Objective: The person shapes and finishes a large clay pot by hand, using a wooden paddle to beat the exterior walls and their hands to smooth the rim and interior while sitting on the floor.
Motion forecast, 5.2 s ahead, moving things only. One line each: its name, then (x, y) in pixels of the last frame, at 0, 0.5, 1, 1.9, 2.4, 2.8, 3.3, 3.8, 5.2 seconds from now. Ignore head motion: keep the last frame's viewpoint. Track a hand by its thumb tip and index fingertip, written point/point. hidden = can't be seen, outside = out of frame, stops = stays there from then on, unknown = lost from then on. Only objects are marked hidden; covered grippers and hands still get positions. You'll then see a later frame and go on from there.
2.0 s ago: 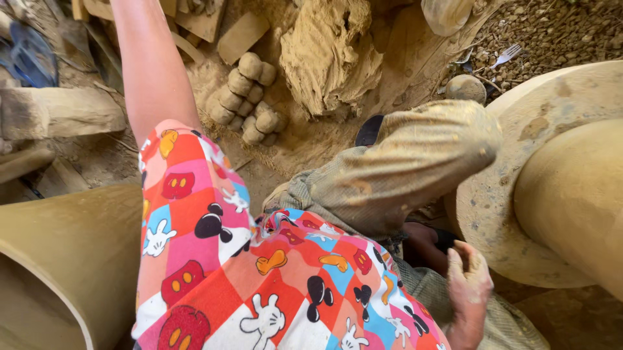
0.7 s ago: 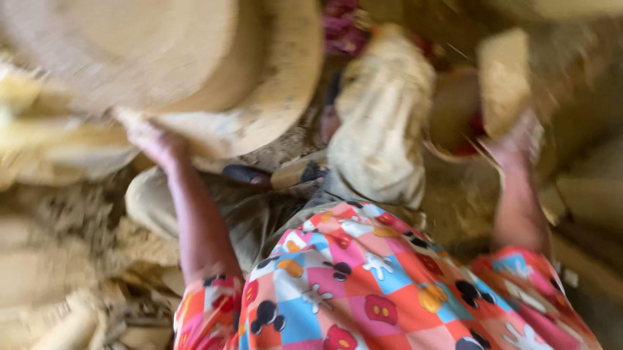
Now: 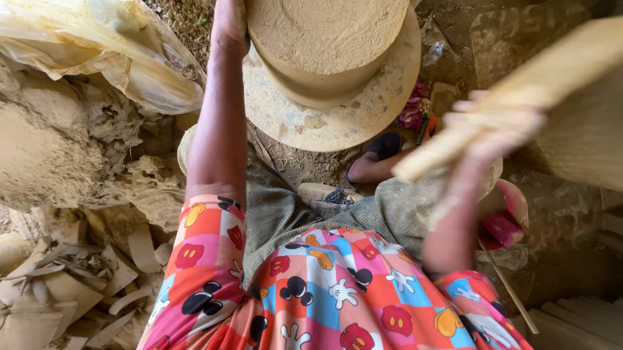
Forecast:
large clay pot: (326, 44) (320, 35) (319, 35) (316, 33) (330, 38) (327, 38) (337, 46) (333, 36) (333, 34)
wooden paddle: (526, 92) (417, 71) (402, 78) (413, 93) (451, 88) (426, 90) (450, 89) (490, 69) (400, 87)
right hand: (519, 125)/(500, 107) (414, 104)/(411, 90) (411, 108)/(410, 95) (420, 124)/(417, 112) (428, 125)/(424, 113) (430, 126)/(424, 115) (431, 125)/(426, 114) (441, 117)/(434, 107) (421, 119)/(413, 112)

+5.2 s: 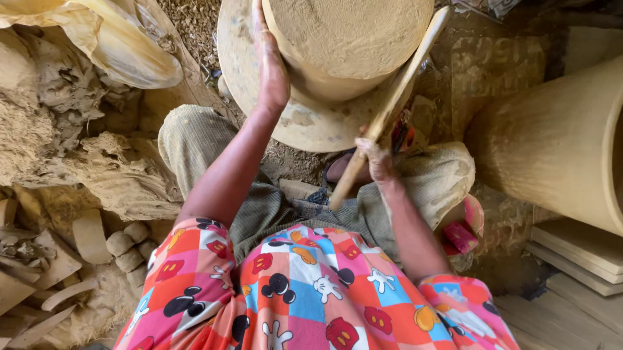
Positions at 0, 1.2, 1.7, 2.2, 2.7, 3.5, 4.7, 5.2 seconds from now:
wooden paddle: (394, 102) (458, 123) (456, 101) (421, 112) (448, 91) (422, 114) (417, 117) (387, 115)
round pottery turntable: (316, 83) (320, 76) (318, 70) (327, 67) (307, 67) (318, 92) stops
left hand: (263, 40)/(254, 4) (231, 74)/(222, 74) (204, 58)/(197, 64) (251, 111)/(243, 115) (215, 74)/(216, 73) (205, 37)/(212, 40) (210, 55)/(220, 55) (223, 93)/(216, 96)
right hand: (411, 136)/(403, 128) (422, 152)/(414, 137) (443, 145)/(432, 131) (432, 140)/(420, 126) (419, 129)/(404, 115) (414, 150)/(398, 136) (399, 144)/(383, 132) (394, 143)/(387, 139)

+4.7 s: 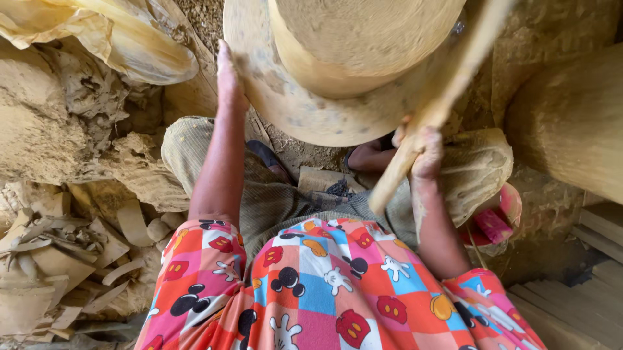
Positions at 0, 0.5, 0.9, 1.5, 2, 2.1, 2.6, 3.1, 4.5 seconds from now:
wooden paddle: (446, 97) (411, 97) (449, 85) (451, 87) (591, 52) (522, 35) outside outside outside
round pottery turntable: (331, 78) (334, 76) (338, 76) (340, 72) (332, 62) (331, 61) (337, 64) (330, 44) (318, 54)
left hand: (222, 51)/(233, 48) (239, 88)/(233, 91) (212, 66)/(207, 68) (213, 64)/(211, 64) (209, 55)/(208, 57) (214, 55)/(214, 59) (258, 92)/(246, 101) (263, 96)/(261, 100) (248, 111)/(255, 111)
right hand: (425, 129)/(408, 116) (419, 128)/(412, 124) (415, 126)/(406, 126) (428, 124)/(414, 115) (487, 129)/(513, 105) (469, 121)/(516, 78) (510, 54)/outside (529, 5)/outside outside

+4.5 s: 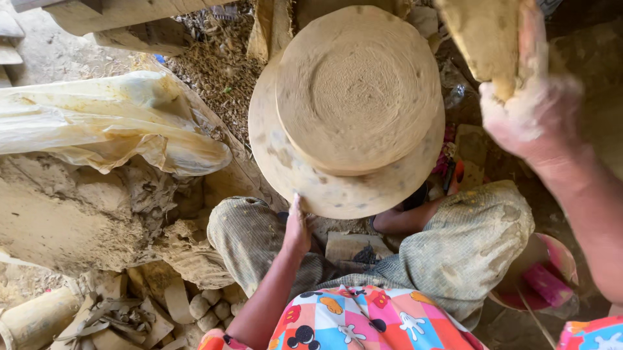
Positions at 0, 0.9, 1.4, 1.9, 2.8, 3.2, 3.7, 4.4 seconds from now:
wooden paddle: (487, 39) (404, 61) (474, 58) (461, 72) (356, 145) (344, 157) (335, 170) (416, 92)
round pottery turntable: (346, 141) (353, 148) (353, 143) (356, 149) (349, 139) (350, 143) (356, 141) (357, 137)
left hand: (289, 195)/(295, 192) (257, 150)/(271, 148) (262, 146)/(261, 145) (268, 142)/(264, 140) (262, 137)/(251, 136) (291, 189)/(281, 187) (265, 147)/(263, 141) (267, 141)/(261, 135)
right hand: (493, 91)/(512, 27) (490, 120)/(465, 62) (498, 91)/(508, 37) (523, 133)/(519, 71) (456, 178)/(425, 137) (447, 199)/(408, 164) (437, 209)/(406, 174) (488, 118)/(476, 56)

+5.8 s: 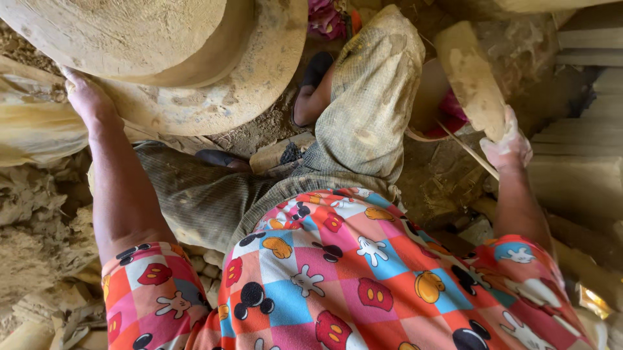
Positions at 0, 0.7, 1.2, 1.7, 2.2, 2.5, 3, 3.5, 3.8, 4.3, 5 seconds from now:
large clay pot: (136, 34) (136, 34) (141, 1) outside outside outside outside outside outside outside (163, 14)
wooden paddle: (472, 83) (461, 82) (427, 81) (351, 77) stops
round pottery turntable: (185, 78) (92, 81) stops
left hand: (62, 66)/(75, 68) (52, 90)/(47, 93) unknown
right hand: (480, 144)/(509, 107) (471, 134)/(502, 95) outside outside outside outside outside outside outside outside outside

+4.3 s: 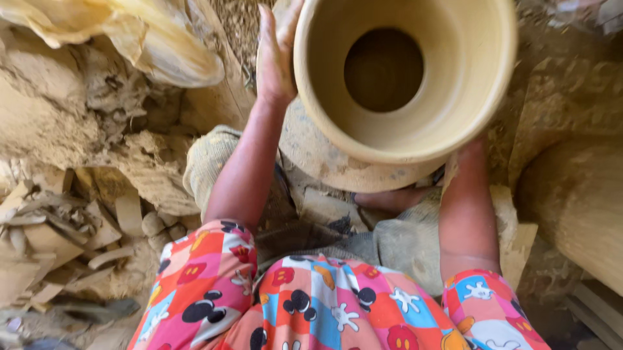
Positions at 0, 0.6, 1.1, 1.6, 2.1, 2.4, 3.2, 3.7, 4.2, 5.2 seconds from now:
large clay pot: (404, 68) (405, 97) (390, 102) (376, 114) stops
wooden paddle: (520, 253) (520, 253) (520, 253) (520, 253) (503, 260) (498, 255) (464, 195) (420, 166) (402, 170) (429, 174)
round pottery turntable: (360, 126) (360, 126) (360, 126) (362, 147) (351, 148) (347, 139) (370, 150) (344, 122) (359, 130) (350, 135)
left hand: (270, 28)/(296, 10) (284, 41)/(280, 31) unknown
right hand: (490, 73)/(469, 50) (485, 78)/(476, 57) (465, 78)/(465, 59) (586, 249)/(607, 253) (451, 285)/(518, 281) (467, 294)/(519, 281) (446, 189)/(439, 164) (412, 168)/(418, 146) (398, 167)/(407, 147) (431, 166)/(427, 146)

